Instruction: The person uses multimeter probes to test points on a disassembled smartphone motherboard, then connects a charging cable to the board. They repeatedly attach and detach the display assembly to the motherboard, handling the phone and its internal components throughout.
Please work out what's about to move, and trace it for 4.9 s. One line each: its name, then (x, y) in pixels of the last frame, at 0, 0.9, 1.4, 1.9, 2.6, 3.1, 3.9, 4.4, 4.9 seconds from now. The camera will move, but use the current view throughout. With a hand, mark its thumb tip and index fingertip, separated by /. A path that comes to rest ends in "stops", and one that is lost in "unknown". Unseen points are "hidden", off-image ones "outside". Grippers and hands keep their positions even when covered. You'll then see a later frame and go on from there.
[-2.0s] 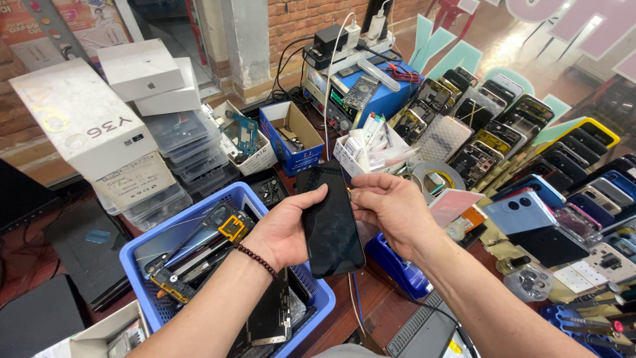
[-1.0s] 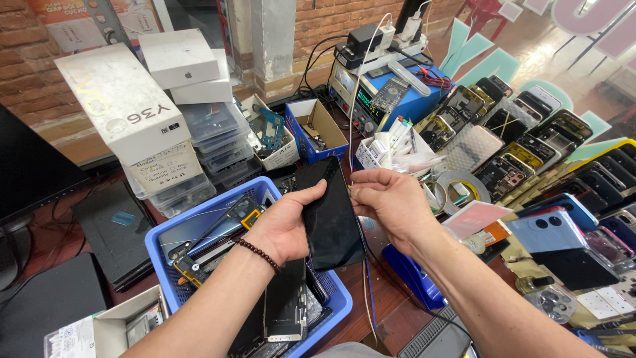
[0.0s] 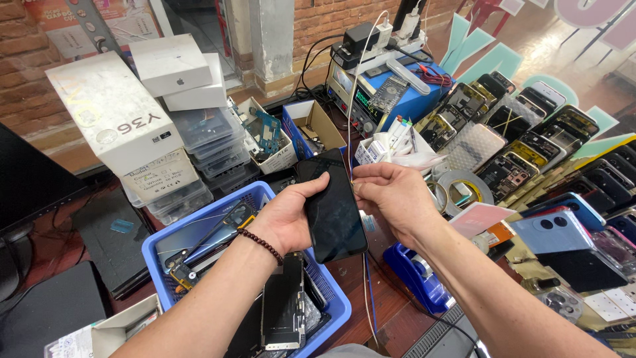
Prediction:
black smartphone with exposed motherboard: (331, 207) (332, 205) (335, 204) (338, 201) (324, 164) (314, 156) (313, 153) (319, 146) (330, 147)
left hand: (326, 174)/(345, 182) (326, 172)/(345, 180) (330, 172)/(349, 181) (329, 169)/(348, 177) (276, 128)/(339, 138) (261, 125)/(331, 129) (266, 122)/(327, 126) (283, 117)/(334, 127) (298, 121)/(346, 134)
right hand: (357, 186)/(352, 174) (357, 185)/(353, 173) (361, 185)/(357, 174) (368, 181)/(366, 164) (374, 169)/(372, 164) (364, 190)/(358, 186) (355, 187)/(355, 170) (349, 187)/(353, 173) (348, 190)/(353, 174)

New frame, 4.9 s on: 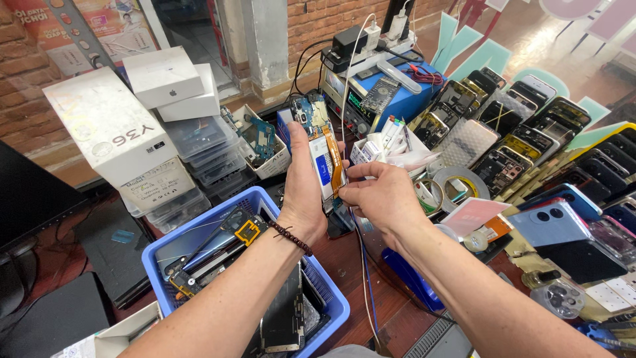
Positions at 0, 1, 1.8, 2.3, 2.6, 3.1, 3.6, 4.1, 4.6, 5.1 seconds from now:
black smartphone with exposed motherboard: (321, 152) (319, 163) (324, 174) (376, 219) (385, 243) (413, 265) (420, 238) (363, 206) (278, 164) (288, 145)
black multi-head charging cable: (422, 306) (422, 306) (422, 306) (422, 306) outside outside (540, 346) (425, 213) (392, 191) (397, 194)
left hand: (287, 128)/(336, 139) (285, 130)/(331, 146) (318, 143)/(339, 154) (386, 200)/(394, 202) (394, 226)/(402, 228) (428, 248)/(438, 252) (422, 210)/(442, 216) (365, 183)/(389, 190) (286, 159)/(292, 147) (308, 146)/(308, 137)
right hand: (340, 193)/(346, 177) (345, 199)/(349, 193) (369, 194)/(373, 191) (505, 306)/(502, 303) (495, 346)/(501, 355) (485, 327)/(494, 319) (448, 256)/(437, 239) (421, 169)/(411, 168) (365, 152)/(364, 173) (367, 156)/(364, 171)

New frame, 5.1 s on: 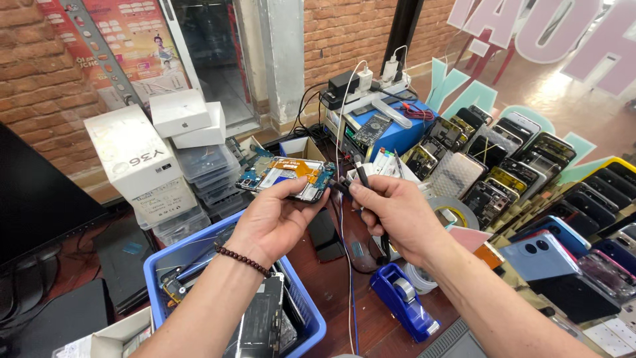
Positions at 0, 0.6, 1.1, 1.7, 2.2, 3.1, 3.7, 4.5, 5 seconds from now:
black smartphone with exposed motherboard: (285, 177) (285, 182) (285, 180) (286, 182) (285, 179) (288, 184) (290, 185) (290, 198) (309, 199)
black multi-head charging cable: (378, 224) (375, 243) (372, 242) (370, 244) (369, 231) (352, 230) (352, 230) (343, 255) hidden
left hand: (301, 178)/(304, 170) (301, 187)/(307, 177) (301, 185)/(308, 177) (300, 187)/(308, 178) (299, 183)/(307, 174) (304, 195)/(311, 185) (307, 195)/(315, 186) (311, 213)/(315, 205) (309, 190)/(313, 184)
right hand: (353, 188)/(351, 202) (344, 202)/(345, 220) (344, 203)/(340, 220) (348, 193)/(341, 213) (352, 191)/(347, 201) (344, 207)/(339, 211) (345, 207)/(340, 214) (336, 227)/(346, 211) (313, 242)/(336, 180)

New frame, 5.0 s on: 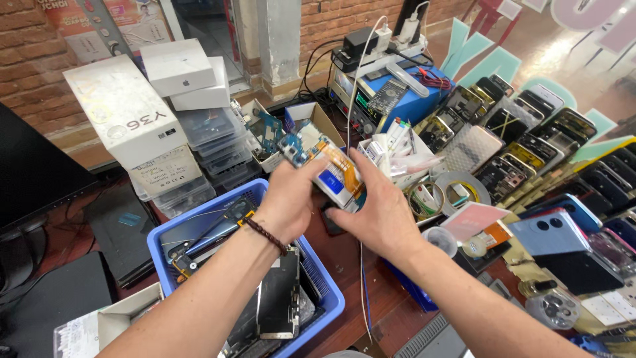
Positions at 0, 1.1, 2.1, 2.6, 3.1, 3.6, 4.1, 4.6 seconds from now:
black smartphone with exposed motherboard: (326, 168) (303, 182) (297, 194) (282, 212) (282, 225) (255, 229) (249, 226) (250, 225)
black multi-head charging cable: hidden (336, 262) (337, 257) (336, 282) (340, 300) (324, 322) (311, 326) (314, 321)
left hand: (327, 159)/(329, 152) (301, 159)/(302, 154) (281, 176)/(286, 172) (261, 195)/(266, 191) (238, 209)/(258, 204) (232, 216)/(238, 211) (226, 211)/(233, 205) (227, 213)/(232, 206)
right hand: (331, 214)/(357, 148) (310, 158)/(308, 159) (299, 184)/(295, 179) (284, 203)/(283, 193) (282, 213)/(281, 199) (256, 221)/(260, 208) (247, 217)/(254, 204) (249, 215)/(256, 202)

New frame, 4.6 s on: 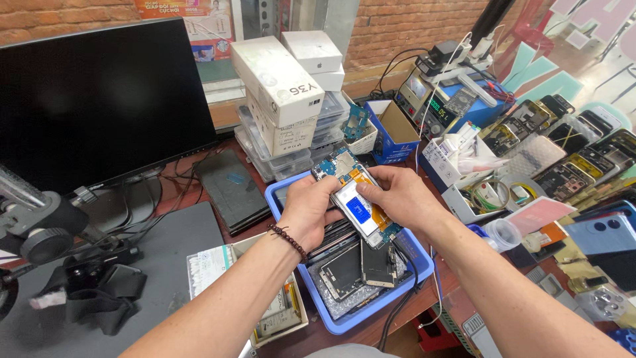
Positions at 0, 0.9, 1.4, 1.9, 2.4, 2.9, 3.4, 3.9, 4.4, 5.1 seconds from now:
black smartphone with exposed motherboard: (356, 197) (336, 191) (329, 191) (351, 190) (355, 191) (353, 190) (354, 192) (353, 193) (357, 196) (351, 190)
black multi-head charging cable: (411, 283) (373, 250) (365, 247) (411, 265) (422, 267) (419, 265) (423, 266) (427, 266) (428, 270) (422, 274)
left hand: (339, 184)/(342, 179) (320, 176)/(324, 173) (314, 178)/(319, 173) (336, 176)/(339, 172) (339, 176)/(344, 173) (336, 176)/(341, 173) (339, 175)/(342, 173) (324, 153)/(331, 154) (326, 157)/(331, 159) (321, 152)/(353, 158)
right hand: (358, 188)/(357, 179) (338, 179)/(337, 172) (332, 182)/(331, 174) (355, 180)/(353, 172) (360, 182)/(360, 173) (357, 181)/(357, 172) (359, 182)/(359, 173) (358, 186)/(357, 174) (359, 186)/(358, 176) (355, 171)/(348, 172)

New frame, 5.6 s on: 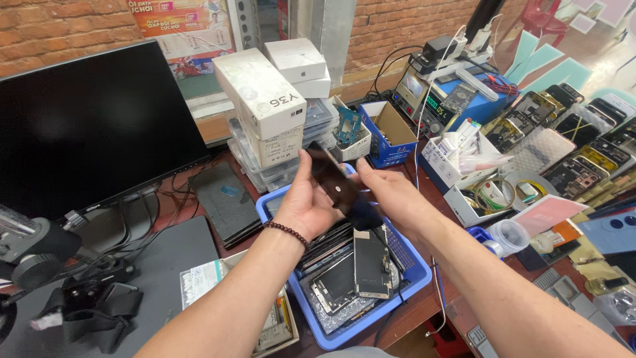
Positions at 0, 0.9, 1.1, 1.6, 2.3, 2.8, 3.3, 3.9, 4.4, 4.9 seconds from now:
black smartphone with exposed motherboard: (343, 187) (353, 182) (357, 181) (412, 191) (280, 137) (314, 173) (336, 191) (330, 198) (314, 202) (309, 200)
black multi-head charging cable: (401, 288) (411, 295) (420, 266) (451, 245) (349, 213) (374, 252) stops
left hand: (300, 150)/(331, 160) (330, 162)/(346, 162) (335, 165)/(350, 165) (388, 175)/(406, 177) (253, 113)/(276, 113) (295, 144)/(318, 148) (320, 155)/(340, 161) (314, 163)/(331, 167) (301, 173)/(316, 172) (291, 166)/(309, 168)
right hand: (360, 167)/(342, 186) (379, 194)/(376, 187) (395, 266)/(393, 263) (523, 256)/(521, 251) (340, 205)/(335, 189) (351, 167)/(344, 154) (363, 172)/(356, 163) (349, 177)/(345, 173) (333, 180)/(327, 173) (326, 175)/(320, 172)

